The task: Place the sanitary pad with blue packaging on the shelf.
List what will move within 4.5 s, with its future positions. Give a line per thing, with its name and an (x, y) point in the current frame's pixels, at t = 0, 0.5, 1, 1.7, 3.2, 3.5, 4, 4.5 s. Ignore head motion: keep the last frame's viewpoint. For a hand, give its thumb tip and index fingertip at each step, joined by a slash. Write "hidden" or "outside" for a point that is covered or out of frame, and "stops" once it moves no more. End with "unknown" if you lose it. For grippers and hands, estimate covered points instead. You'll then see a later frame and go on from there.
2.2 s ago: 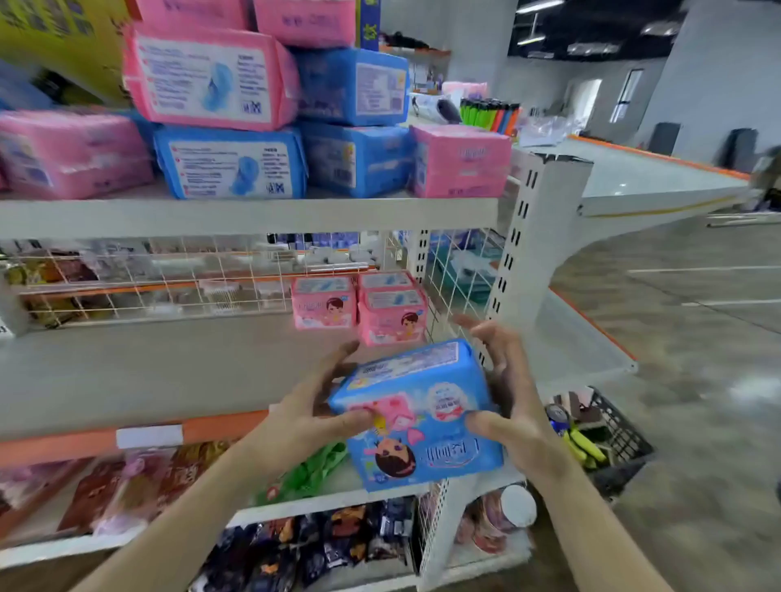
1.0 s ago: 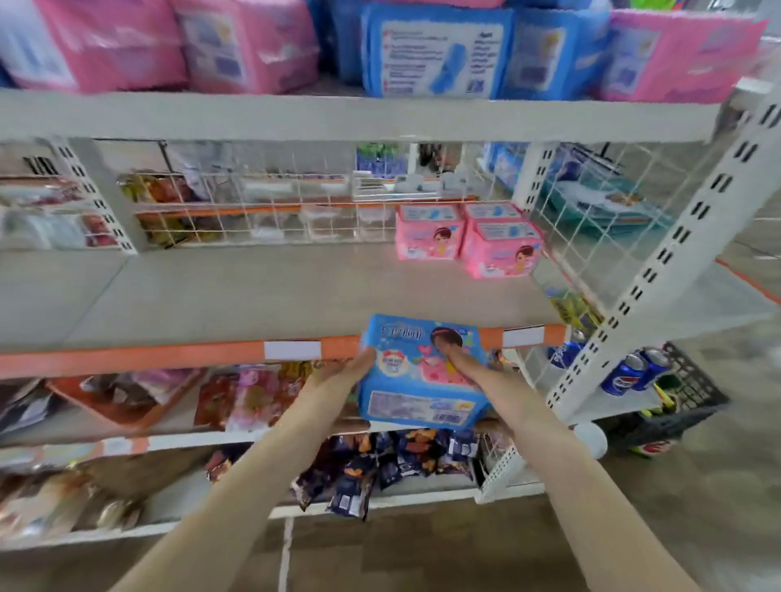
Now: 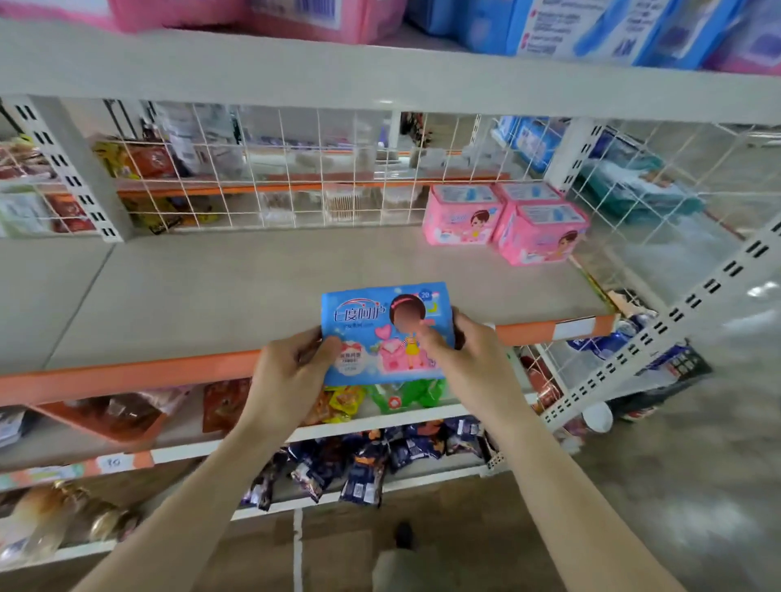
blue sanitary pad pack with cartoon girl: (387, 333) (327, 269) (213, 237) (137, 226) stops
left hand: (331, 338)/(345, 339) (293, 283)/(298, 270) (189, 257)/(180, 251) (109, 243)/(108, 240) (156, 294)/(132, 247) (245, 323)/(225, 269) (345, 404)/(310, 343) (303, 455)/(277, 380)
right hand: (423, 325)/(422, 337) (359, 266)/(356, 264) (242, 242)/(250, 235) (172, 229)/(181, 231) (183, 279)/(217, 222) (297, 311)/(320, 252) (394, 387)/(412, 323) (381, 412)/(405, 335)

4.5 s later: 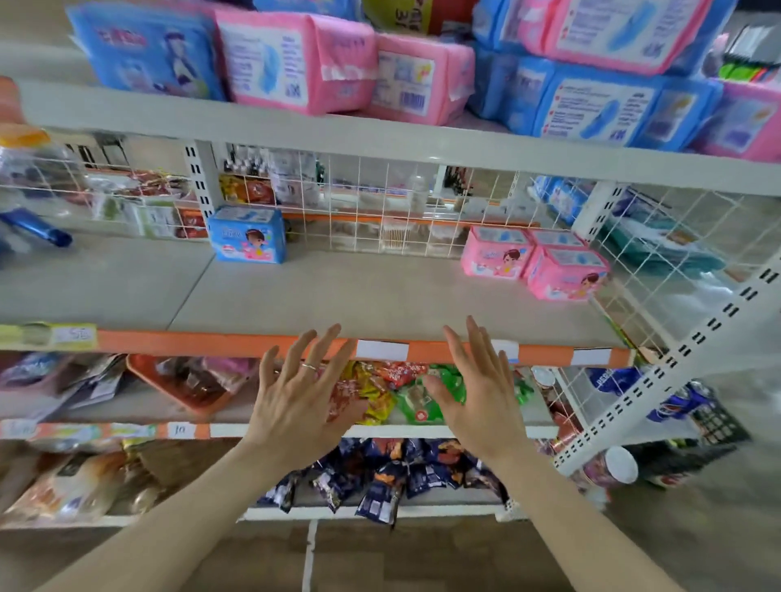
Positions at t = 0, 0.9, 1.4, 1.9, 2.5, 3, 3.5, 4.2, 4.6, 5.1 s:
small blue sanitary pad pack with red lettering: hidden outside outside outside outside outside (570, 194) (574, 370) (501, 340) (360, 324)
left hand: (365, 397)/(348, 346) (456, 347)/(425, 305) (612, 255)/(571, 198) (503, 168)/(456, 120) (223, 44)/(180, 2) (231, 69)/(192, 21) (498, 208)/(482, 191) (565, 349)/(525, 354) (476, 369)/(485, 346) (339, 344)/(331, 312)
right hand: (425, 373)/(447, 322) (522, 322)/(517, 257) (707, 231)/(700, 163) (559, 143)/(571, 67) (330, 17)/outside outside (619, 174)/(594, 136) (602, 368)/(588, 362) (523, 366)/(519, 343) (375, 331)/(370, 324)

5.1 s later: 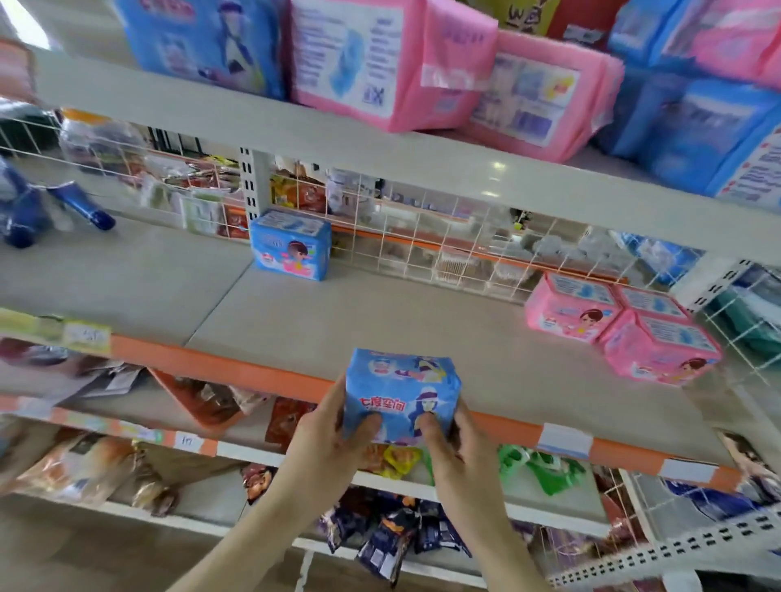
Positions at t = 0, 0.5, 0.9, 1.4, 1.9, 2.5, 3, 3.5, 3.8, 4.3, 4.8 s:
small blue sanitary pad pack with red lettering: (402, 395) (430, 349) (470, 306) (434, 291) (429, 275) stops
left hand: (372, 418)/(369, 372) (404, 362)/(400, 319) (451, 320)/(454, 293) (415, 301)/(414, 293) (411, 283)/(408, 271) (414, 297)/(402, 272) (433, 354)/(418, 310) (594, 435)/(560, 332) (772, 364)/(724, 227) (621, 51)/outside outside
right hand: (420, 412)/(415, 401) (450, 368)/(445, 358) (480, 327)/(483, 312) (446, 306)/(449, 298) (438, 292)/(445, 289) (440, 299)/(474, 278) (464, 342)/(496, 306) (659, 415)/(694, 325) outside (715, 67)/outside outside

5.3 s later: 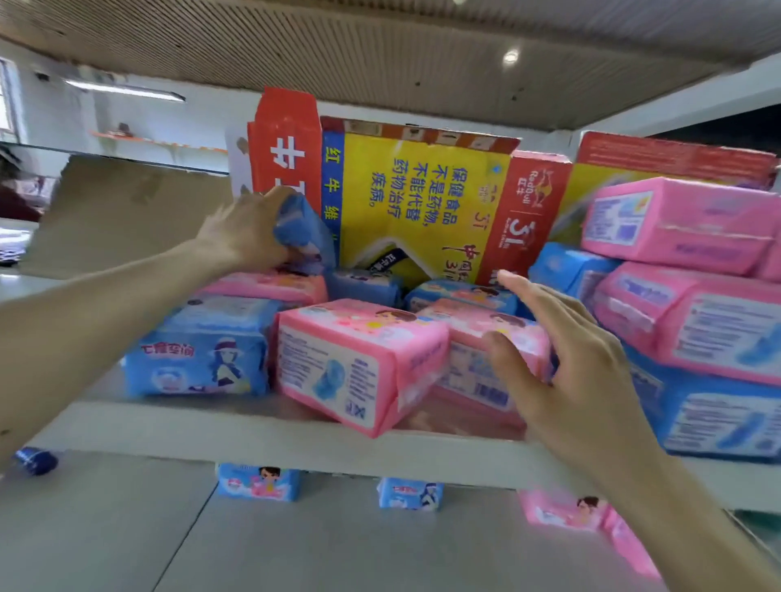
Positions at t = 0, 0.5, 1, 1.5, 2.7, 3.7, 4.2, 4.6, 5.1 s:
small blue sanitary pad pack with red lettering: (305, 234) (468, 308) outside outside outside (521, 555) (497, 527) (487, 510) (476, 489)
left hand: (310, 250)/(290, 196) (438, 296)/(439, 299) outside outside outside (506, 567)/(497, 564) (479, 536)/(476, 551) (470, 520)/(460, 537) (429, 479)/(402, 489)
right hand: (493, 331)/(498, 276) (573, 484)/(623, 355) unknown

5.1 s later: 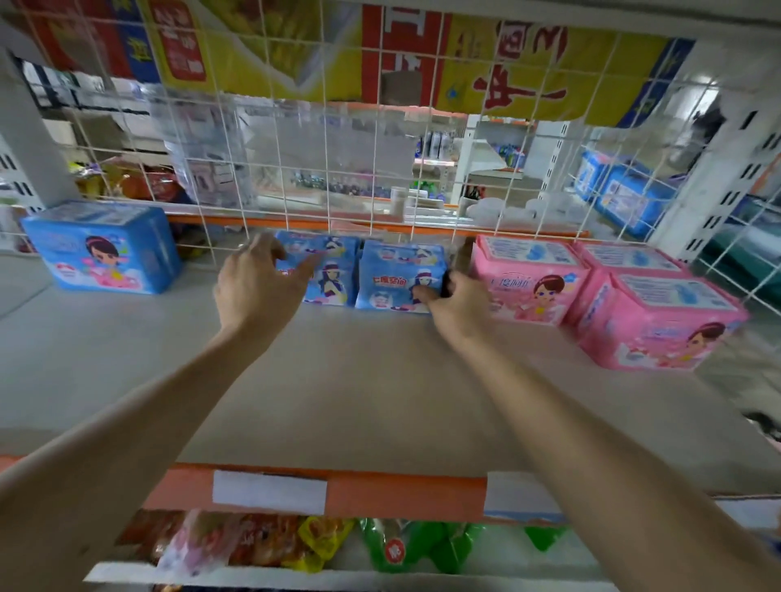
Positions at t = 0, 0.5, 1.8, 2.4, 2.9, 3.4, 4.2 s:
small blue sanitary pad pack with red lettering: (317, 269) (304, 266) stops
small blue sanitary pad pack with red lettering: (400, 276) (385, 270) (386, 259) stops
left hand: (318, 250)/(283, 265) (304, 281)/(283, 259) (390, 322)/(377, 247) unknown
right hand: (417, 286)/(425, 277) (397, 280)/(407, 274) (431, 276)/(479, 206) unknown

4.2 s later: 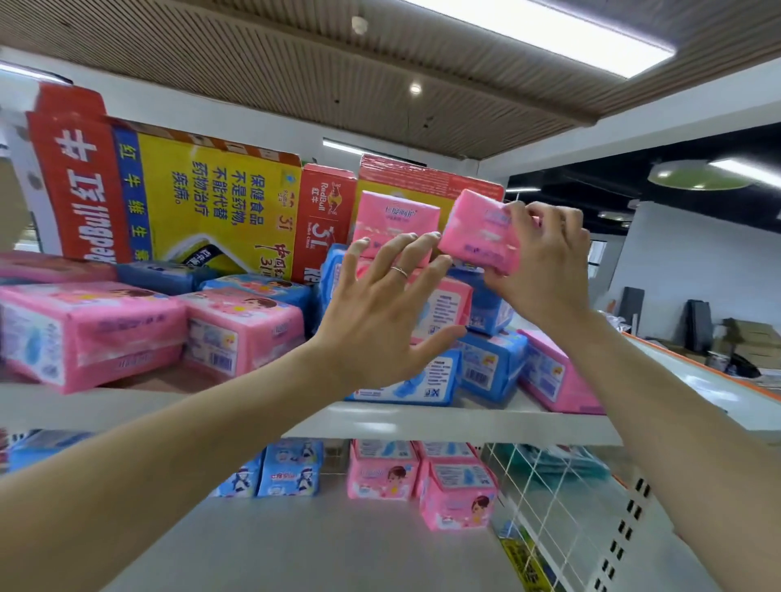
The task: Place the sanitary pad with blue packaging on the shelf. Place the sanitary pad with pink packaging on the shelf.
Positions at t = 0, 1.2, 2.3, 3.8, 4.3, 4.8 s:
pink sanitary pad pack: (486, 233) outside (394, 568) (391, 494) stops
left hand: (461, 322)/(441, 258) outside (365, 572)/(360, 553) (375, 517)/(368, 490) (387, 514)/(364, 473) (388, 508)/(369, 478)
right hand: (487, 267)/(515, 211) outside (423, 581)/outside (423, 506)/(427, 508) (451, 510)/(467, 472) (441, 501)/(457, 466)

